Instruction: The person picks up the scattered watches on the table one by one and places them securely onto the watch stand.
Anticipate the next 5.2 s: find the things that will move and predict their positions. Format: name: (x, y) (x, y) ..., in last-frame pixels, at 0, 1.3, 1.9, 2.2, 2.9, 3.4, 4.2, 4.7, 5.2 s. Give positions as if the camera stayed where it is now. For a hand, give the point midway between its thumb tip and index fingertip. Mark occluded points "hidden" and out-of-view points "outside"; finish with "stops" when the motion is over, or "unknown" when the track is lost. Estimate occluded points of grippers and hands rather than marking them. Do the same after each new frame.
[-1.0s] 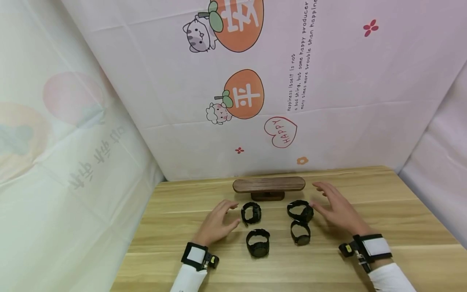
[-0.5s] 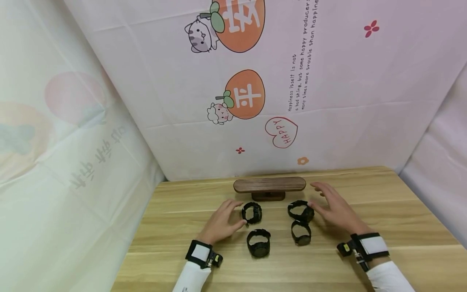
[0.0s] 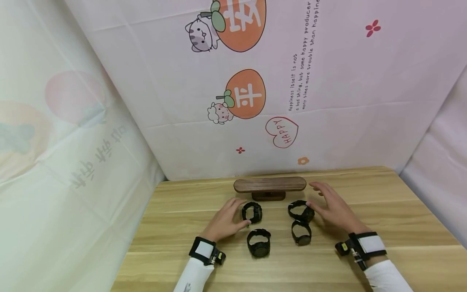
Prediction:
black digital watch: (252, 213) (253, 213) (253, 214) (253, 214) (252, 213) (251, 211) (249, 207) (246, 205) (243, 205)
right hand: (313, 193) (306, 199) (306, 200) (305, 199) (304, 200) (304, 199) (305, 198) (307, 194) (310, 189)

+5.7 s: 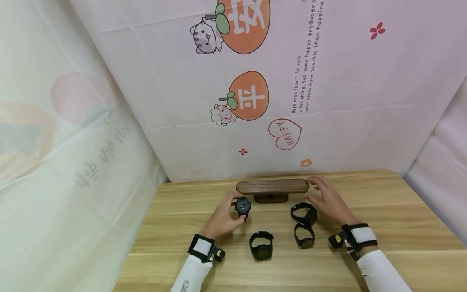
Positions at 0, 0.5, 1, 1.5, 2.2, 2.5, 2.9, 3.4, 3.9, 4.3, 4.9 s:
black digital watch: (243, 206) (241, 205) (236, 203) (232, 199) (229, 195) (228, 194) (229, 193) (230, 190) (231, 189) (232, 188) (235, 187)
left hand: (248, 205) (246, 205) (242, 203) (237, 199) (234, 195) (233, 194) (234, 192) (236, 190) (236, 189) (237, 188) (240, 186)

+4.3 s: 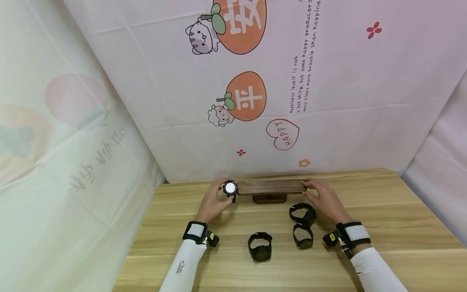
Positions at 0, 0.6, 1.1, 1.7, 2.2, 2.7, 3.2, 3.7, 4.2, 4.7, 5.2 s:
black digital watch: (231, 189) (233, 188) (236, 186) (240, 188) (242, 189) (244, 188) (247, 188) (249, 188) (252, 188) (254, 188) (257, 188)
left hand: (235, 188) (239, 186) (241, 186) (245, 187) (247, 187) (249, 187) (253, 187) (255, 187) (257, 187) (259, 187) (261, 187)

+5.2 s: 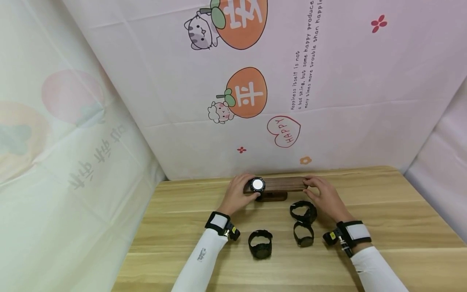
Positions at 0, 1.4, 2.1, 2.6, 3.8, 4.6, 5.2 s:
left hand: (262, 185) (269, 184) (266, 185) (258, 189) (260, 216) (264, 233) (265, 243)
right hand: (308, 187) (309, 186) (309, 186) (308, 187) (295, 207) (284, 230) (277, 243)

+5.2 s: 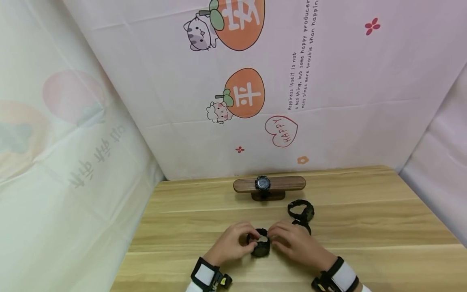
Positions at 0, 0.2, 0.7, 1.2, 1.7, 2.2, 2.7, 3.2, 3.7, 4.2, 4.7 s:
black digital watch with large face: (259, 243) (259, 243) (260, 243) (260, 243) (265, 238) (267, 233) (266, 231) (266, 229) (266, 224) (266, 221) (268, 220)
left hand: (263, 241) (265, 243) (265, 244) (265, 242) (268, 235) (271, 235) (271, 232) (270, 229) (267, 224) stops
right hand: (274, 240) (274, 242) (273, 243) (272, 241) (277, 233) (280, 228) (277, 229) (277, 227) (278, 222) (273, 223) (274, 221)

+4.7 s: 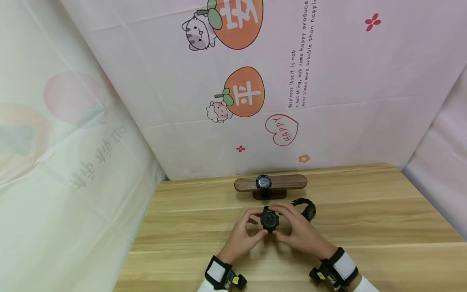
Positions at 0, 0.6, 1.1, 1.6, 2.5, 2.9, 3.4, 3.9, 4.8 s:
black digital watch with large face: (269, 219) (269, 221) (269, 221) (268, 219) (264, 220) (264, 221) (260, 219) (252, 214) (234, 201)
left hand: (271, 221) (272, 221) (272, 221) (272, 219) (268, 220) (268, 221) (264, 219) (256, 215) (238, 201)
right hand: (275, 220) (275, 220) (275, 220) (276, 218) (303, 190) (309, 182) stops

